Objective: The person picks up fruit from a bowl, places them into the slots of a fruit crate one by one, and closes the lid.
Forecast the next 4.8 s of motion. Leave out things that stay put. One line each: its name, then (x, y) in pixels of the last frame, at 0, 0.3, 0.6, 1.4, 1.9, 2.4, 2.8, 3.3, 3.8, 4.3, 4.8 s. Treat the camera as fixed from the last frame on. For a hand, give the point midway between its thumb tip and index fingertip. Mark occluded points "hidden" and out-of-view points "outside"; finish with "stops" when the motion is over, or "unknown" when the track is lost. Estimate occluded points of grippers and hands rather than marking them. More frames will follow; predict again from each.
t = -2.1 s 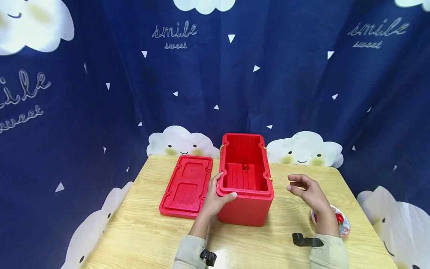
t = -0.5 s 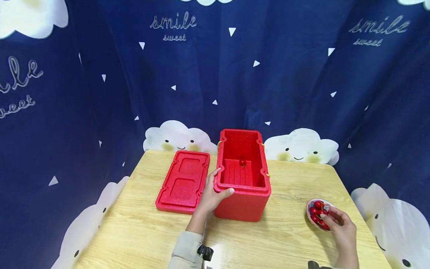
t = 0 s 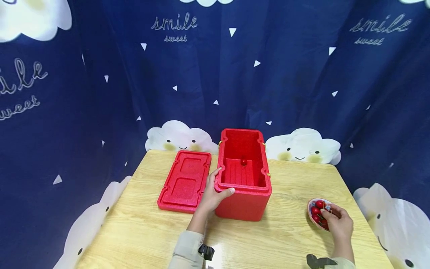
dark red cherry: (320, 204) (320, 204) (320, 204) (320, 205) (320, 205) (322, 206) (323, 204) (318, 196) (304, 181) (290, 169) (281, 161)
right hand: (327, 206) (327, 206) (324, 205) (325, 205) (325, 205) (325, 205) (327, 205) (318, 194) (305, 180) (291, 170) (282, 161)

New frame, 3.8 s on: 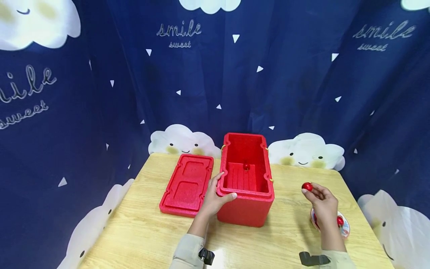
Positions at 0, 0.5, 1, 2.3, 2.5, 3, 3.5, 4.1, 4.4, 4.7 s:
dark red cherry: (307, 187) (293, 175) (283, 165) (260, 158) (256, 158) (246, 161) (240, 167) (243, 171) stops
right hand: (308, 186) (294, 175) (285, 166) (261, 158) (258, 159) (248, 162) (242, 168) (244, 166) (248, 167) (255, 172)

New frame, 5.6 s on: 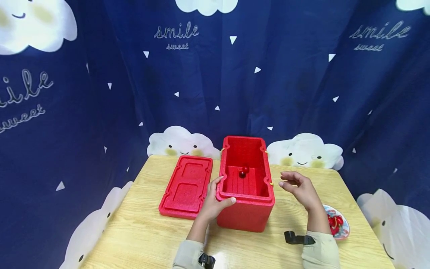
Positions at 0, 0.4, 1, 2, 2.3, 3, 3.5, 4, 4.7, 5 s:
right hand: (282, 178) (293, 188) (306, 201) (327, 215) (330, 218) (332, 218) (330, 219) (330, 218) (327, 218) (327, 216)

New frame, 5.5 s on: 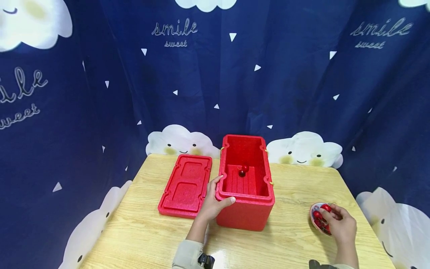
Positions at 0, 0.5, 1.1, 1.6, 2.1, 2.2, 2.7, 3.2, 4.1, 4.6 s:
red cherry: (325, 208) (317, 199) (307, 189) (296, 179) (287, 168) (285, 165) (279, 155) (268, 150) (257, 151) (249, 156)
right hand: (327, 207) (319, 199) (307, 188) (297, 179) (288, 168) (287, 166) (279, 156) (269, 150) (257, 153) (250, 157)

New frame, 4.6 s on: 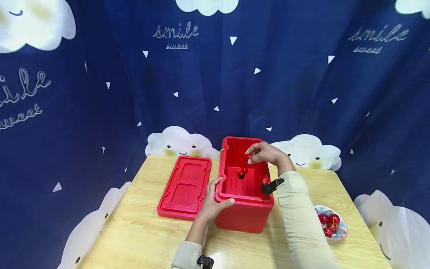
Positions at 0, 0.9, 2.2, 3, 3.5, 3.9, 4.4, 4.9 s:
right hand: (250, 158) (251, 166) (295, 198) (321, 212) (326, 220) (323, 218) (320, 217) (318, 217)

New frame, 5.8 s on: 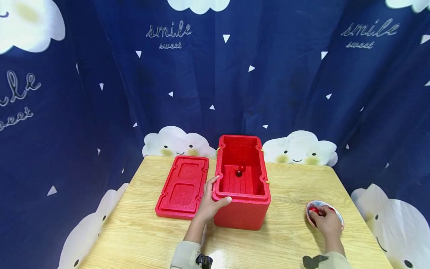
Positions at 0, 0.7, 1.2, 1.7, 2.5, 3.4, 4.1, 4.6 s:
red cherry: (314, 210) (313, 197) (306, 184) (298, 168) (272, 156) (253, 158) (244, 165) (239, 170)
right hand: (316, 210) (315, 196) (307, 183) (299, 168) (274, 156) (255, 159) (247, 165) (241, 170)

